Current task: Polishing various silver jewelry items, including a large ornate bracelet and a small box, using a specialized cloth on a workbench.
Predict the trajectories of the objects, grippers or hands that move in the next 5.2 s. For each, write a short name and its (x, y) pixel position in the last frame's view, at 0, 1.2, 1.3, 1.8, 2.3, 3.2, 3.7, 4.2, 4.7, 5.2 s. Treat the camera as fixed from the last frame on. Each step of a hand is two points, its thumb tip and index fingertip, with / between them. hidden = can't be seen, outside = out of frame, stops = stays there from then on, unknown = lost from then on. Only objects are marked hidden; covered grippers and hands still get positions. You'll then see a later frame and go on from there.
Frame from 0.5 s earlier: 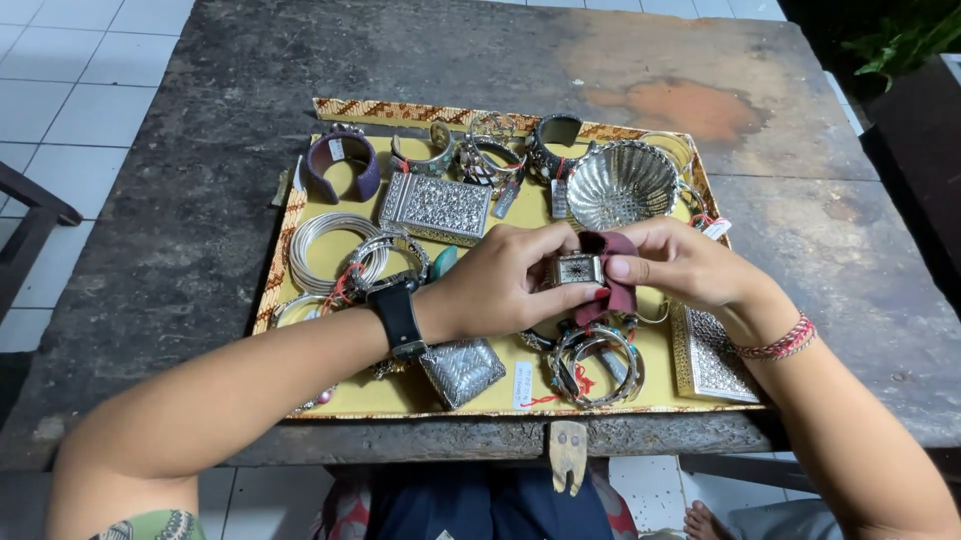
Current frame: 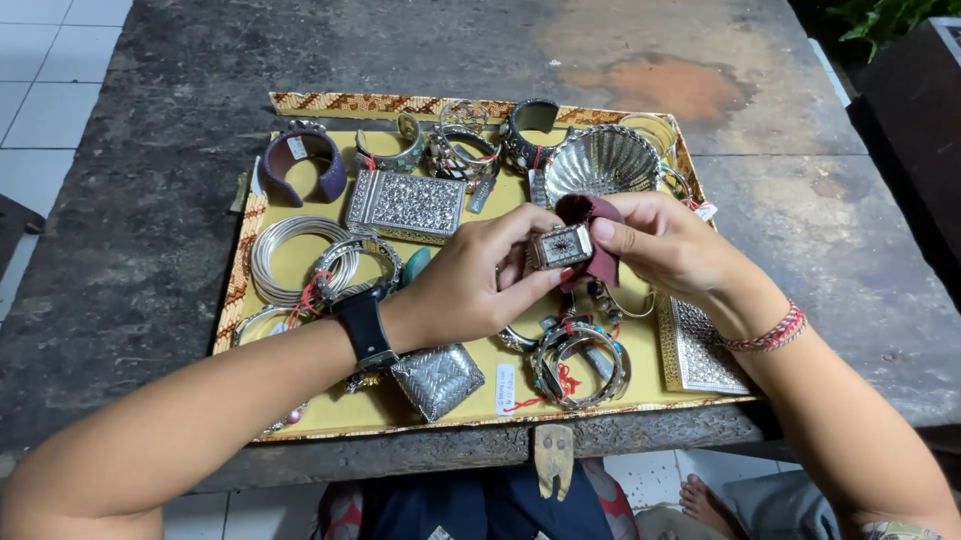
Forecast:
silver bangle watch: (562, 249) (562, 252) (561, 255) (562, 260) (566, 269) (557, 261) (556, 257) (556, 255) (560, 238) (563, 247)
maroon polishing cloth: (595, 235) (568, 197) (565, 201) (606, 190) (625, 171) (575, 243) (583, 247) (583, 241) (598, 229) (591, 254)
left hand: (554, 273)/(559, 237) (545, 230)/(542, 230) (546, 228)/(542, 229) (546, 227)/(537, 234) (555, 239)/(545, 251) (551, 236)/(557, 222) (543, 243)/(554, 230) (543, 237)/(556, 227) (557, 268)/(552, 233) (566, 262)/(586, 234)
right hand: (591, 231)/(574, 254) (607, 186)/(559, 215) (596, 196)/(557, 207) (643, 148)/(610, 159) (640, 169)/(626, 154) (568, 235)/(552, 218) (563, 245)/(577, 230) (573, 237)/(580, 219) (588, 218)/(596, 229) (600, 244)/(578, 256)

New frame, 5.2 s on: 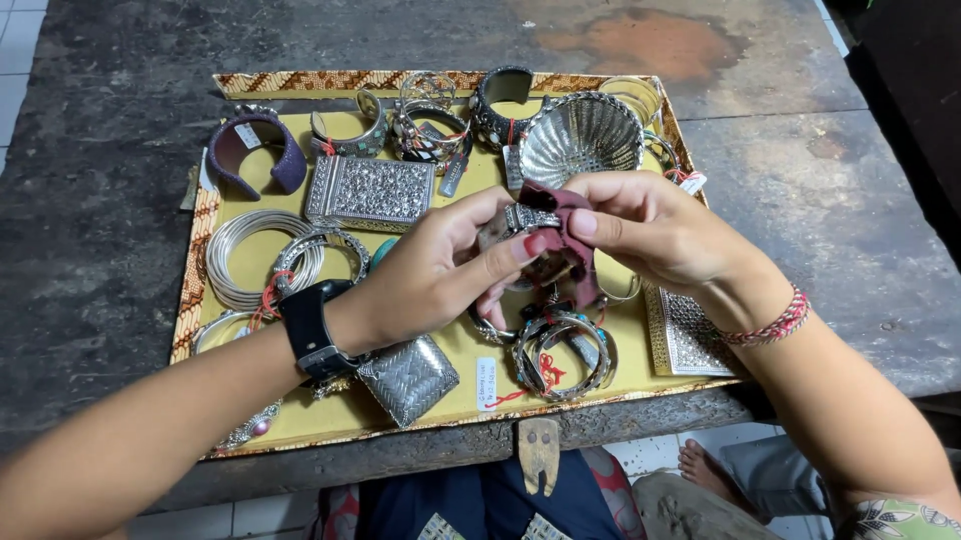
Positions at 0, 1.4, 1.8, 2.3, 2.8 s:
silver bangle watch: (533, 233) (513, 246) stops
maroon polishing cloth: (566, 237) (576, 279) (583, 285) (564, 275) (581, 269)
left hand: (535, 250)/(560, 215) (539, 263)/(527, 261) (545, 273)/(527, 274) (537, 265)/(529, 260) (544, 260)/(520, 269)
right hand: (575, 226)/(553, 240) (559, 271)/(583, 285) (560, 281)/(603, 286) (564, 286)/(583, 290) (562, 252)/(578, 277)

